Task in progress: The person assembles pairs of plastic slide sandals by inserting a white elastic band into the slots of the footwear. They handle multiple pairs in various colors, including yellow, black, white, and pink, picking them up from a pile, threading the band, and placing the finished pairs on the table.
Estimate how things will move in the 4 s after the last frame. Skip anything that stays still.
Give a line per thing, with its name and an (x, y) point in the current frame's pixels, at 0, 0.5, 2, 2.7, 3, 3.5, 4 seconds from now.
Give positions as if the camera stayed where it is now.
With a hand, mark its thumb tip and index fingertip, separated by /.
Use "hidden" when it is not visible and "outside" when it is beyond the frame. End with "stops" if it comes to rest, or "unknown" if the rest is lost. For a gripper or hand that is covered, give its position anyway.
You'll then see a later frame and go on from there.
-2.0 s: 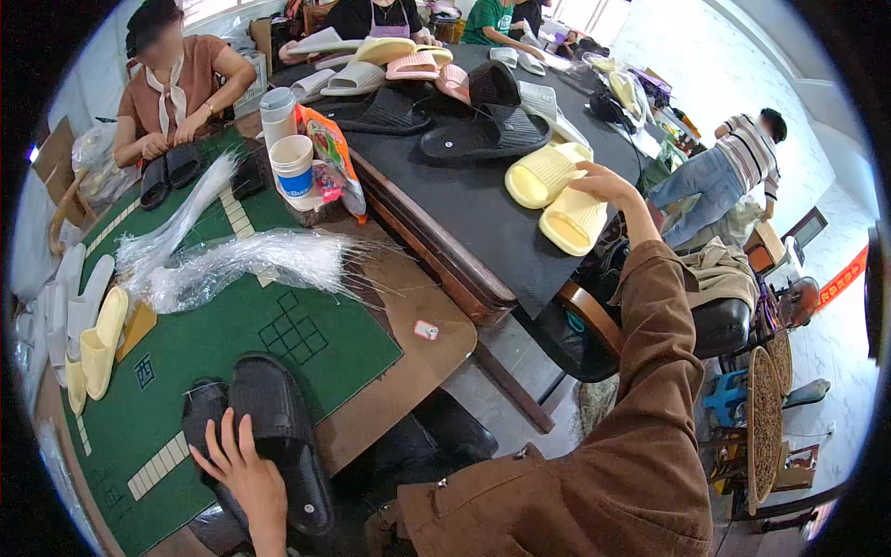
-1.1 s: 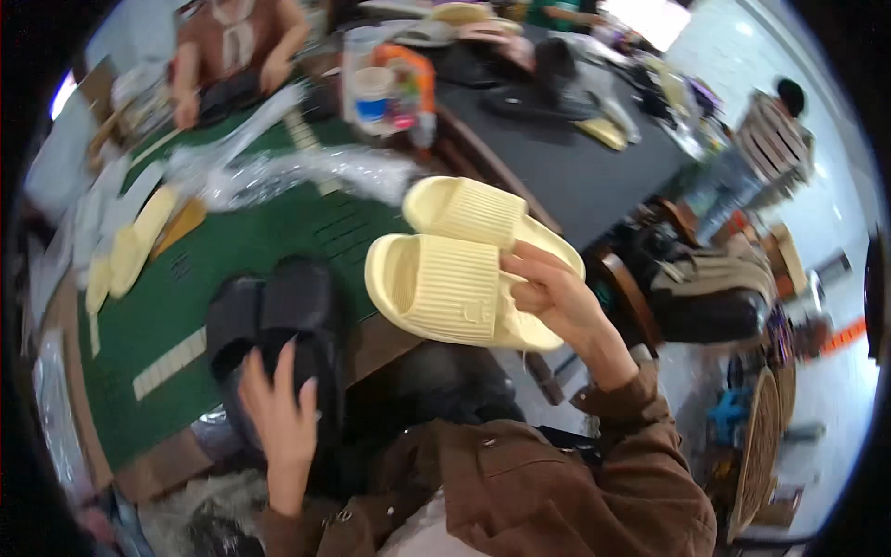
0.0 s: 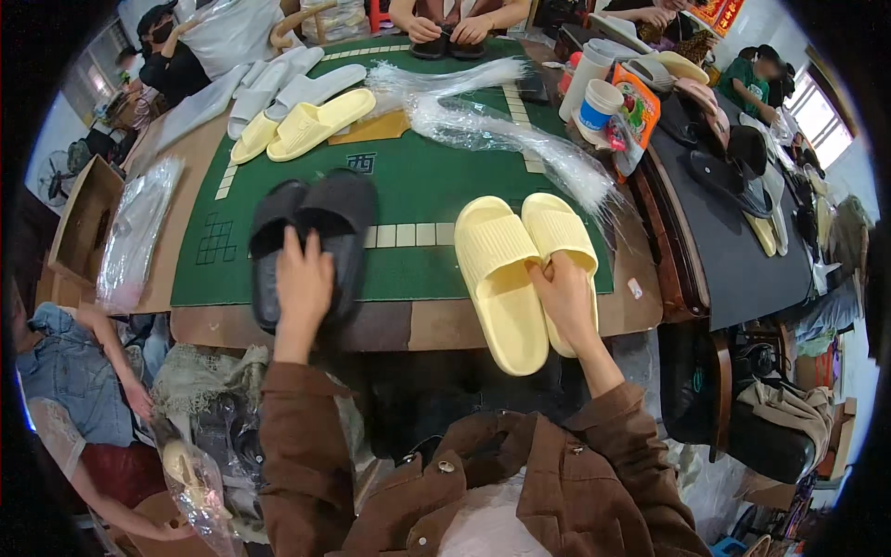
pair of yellow slide sandals: (529, 278) (447, 272) (464, 280) stops
pair of black slide sandals: (312, 251) (199, 261) (206, 256) stops
thin white plastic band: hidden hidden (467, 344) (470, 340) (481, 314) (499, 271) (515, 232)
left hand: (323, 256)/(309, 232) (207, 262)/(195, 250) (428, 329)/(438, 312) (453, 319)/(430, 283) (482, 299)/(445, 265) (476, 276)/(456, 265) (479, 270)/(455, 269)
right hand: (531, 265)/(548, 275) (444, 259)/(459, 269) (502, 280)/(476, 257) (500, 292)/(498, 268) (484, 276)/(486, 261) (480, 268)/(480, 258) (524, 211)/(519, 217)

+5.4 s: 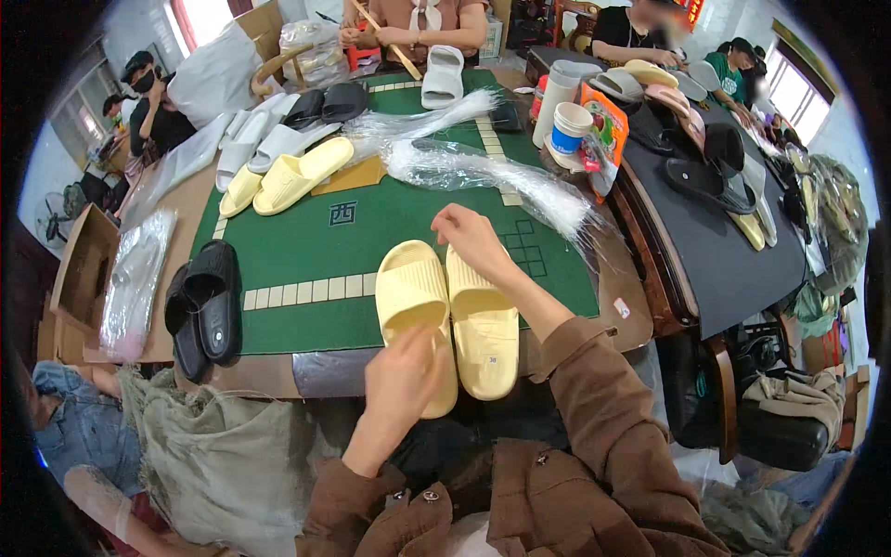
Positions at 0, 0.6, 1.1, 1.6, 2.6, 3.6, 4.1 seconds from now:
thin white plastic band: (439, 251) (431, 224) (435, 228) (432, 233) stops
left hand: (442, 347)/(427, 324) (430, 225)/(430, 221) (428, 227)/(431, 228) (427, 236)/(428, 233) (428, 242)/(426, 241) (423, 231)/(423, 235) (416, 228)/(415, 239)

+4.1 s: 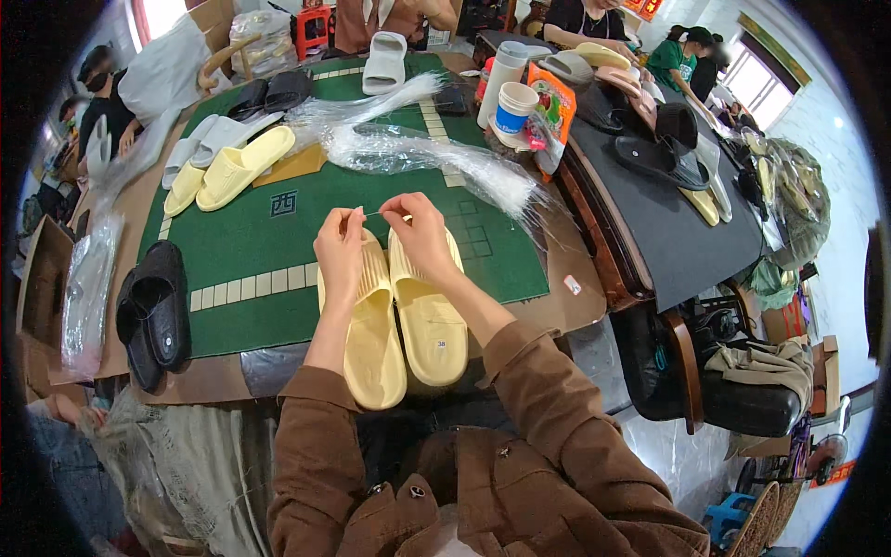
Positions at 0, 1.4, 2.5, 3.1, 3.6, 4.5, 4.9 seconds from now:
pair of black slide sandals: (664, 152) (664, 152) (664, 152) (664, 152) (667, 153) (680, 162) (672, 218)
left hand: (360, 212)/(359, 223) (356, 216)/(361, 221) (362, 218)/(369, 220) (416, 243)/(409, 226) (416, 248)/(410, 229) (406, 246)/(404, 231) (406, 257)/(406, 240)
right hand: (389, 214)/(386, 211) (399, 206)/(393, 202) (402, 216)/(398, 213) (491, 185)/(488, 187) (701, 192)/(704, 188) (684, 190)/(687, 189) (706, 253)/(696, 246)

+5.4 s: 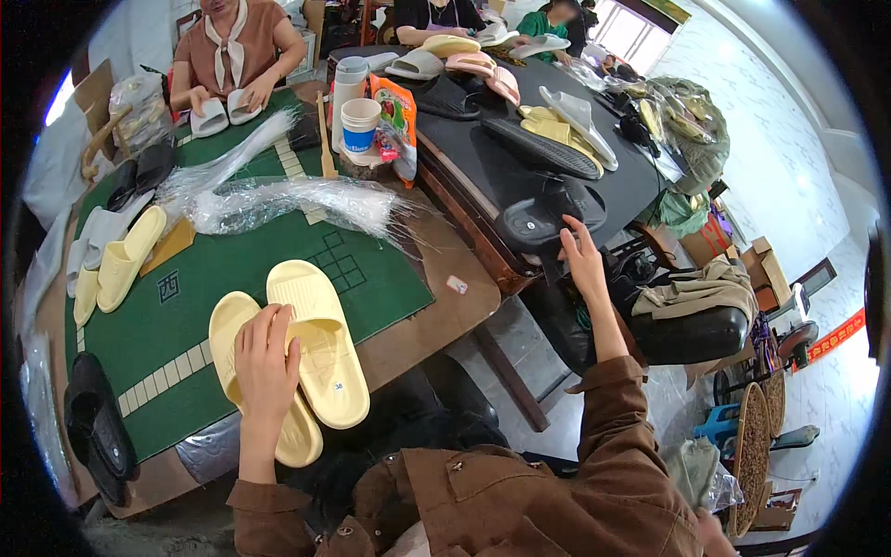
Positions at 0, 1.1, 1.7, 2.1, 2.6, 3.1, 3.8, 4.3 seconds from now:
pair of yellow slide sandals: (292, 355) (284, 356) (150, 376) (130, 384) stops
pair of black slide sandals: (550, 192) (540, 185) (367, 330) (284, 320) (265, 334) (297, 346) (310, 344) (307, 348)
left hand: (292, 343)/(286, 310) (334, 369)/(292, 337) (158, 383)/(147, 362) (134, 395)/(122, 379) (204, 335)/(176, 306) (286, 401)/(243, 368) unknown
right hand: (565, 231)/(568, 219) (587, 188)/(581, 150) (408, 281)/(363, 260) (314, 252)/(287, 220) (316, 308)/(294, 264) (363, 293)/(334, 260) (369, 293)/(350, 259) (369, 297)/(348, 264)

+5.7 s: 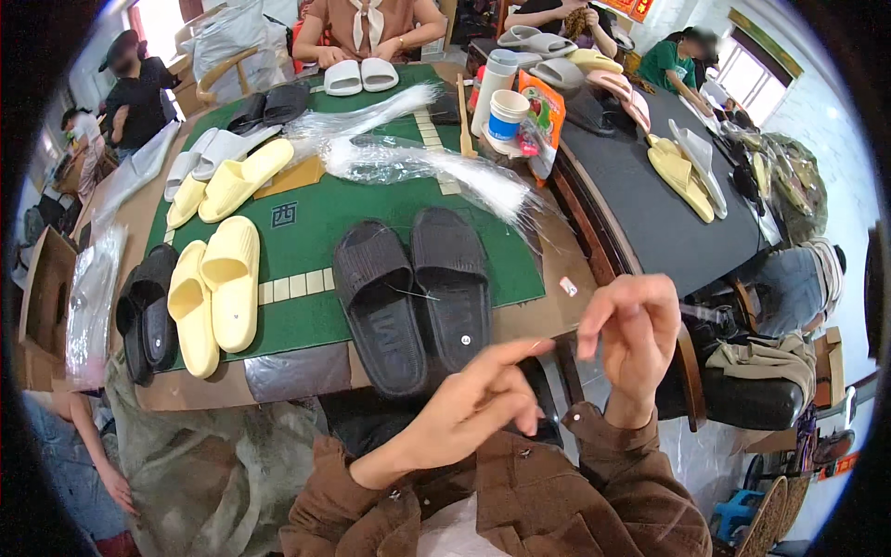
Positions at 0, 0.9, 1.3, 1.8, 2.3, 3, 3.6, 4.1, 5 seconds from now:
thin white plastic band: (568, 355) (484, 312) (443, 355) (445, 390) (433, 372) (425, 285) (421, 221) (392, 217) (407, 224)
left hand: (518, 397)/(531, 330) (466, 385)/(474, 336) (334, 339)/(338, 304) (402, 348)/(395, 323) (385, 324)/(373, 290) (433, 298)/(401, 266) (436, 286)/(402, 274) (437, 283)/(400, 274) (393, 251)/(388, 234)
right hand: (630, 300)/(614, 293) (498, 303)/(491, 302) (520, 310)/(516, 308) (478, 323)/(470, 322) (445, 298)/(445, 272) (430, 286)/(437, 270) (417, 210)/(421, 204) (386, 204)/(390, 209) (411, 195)/(409, 204)

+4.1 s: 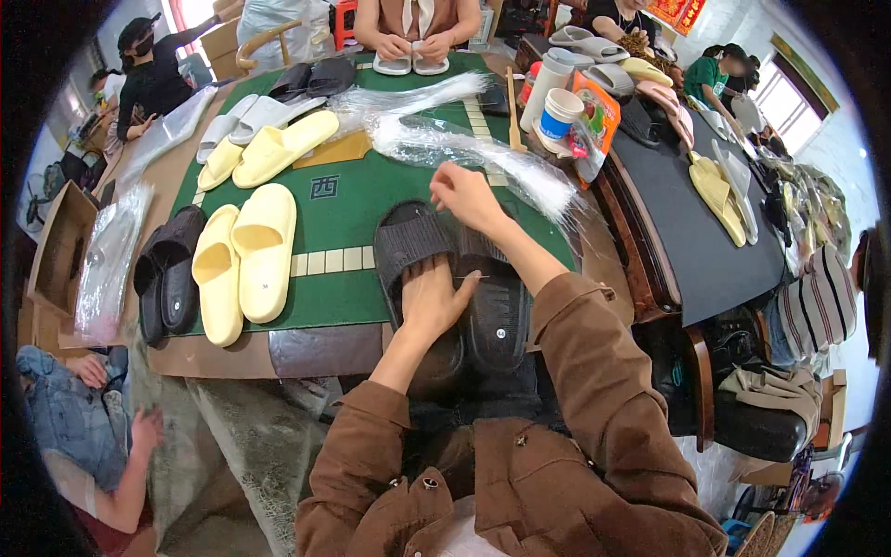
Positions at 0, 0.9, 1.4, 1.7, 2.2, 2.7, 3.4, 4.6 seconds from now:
thin white plastic band: (437, 202) (454, 211) (450, 199) (447, 193) (445, 197) (441, 201) stops
left hand: (476, 274)/(439, 260) (439, 236)/(436, 219) (447, 202)/(443, 206) (437, 197)/(437, 202) (433, 201)/(435, 204) (437, 201)/(435, 207) (429, 194)/(429, 201) (426, 197)/(430, 202)
right hand: (432, 188)/(435, 193) (459, 182)/(456, 190) (460, 194)/(455, 201) (459, 197)/(460, 183) (452, 198)/(454, 195) (448, 204)/(446, 198) (448, 202)/(451, 198) (454, 202)/(454, 197)

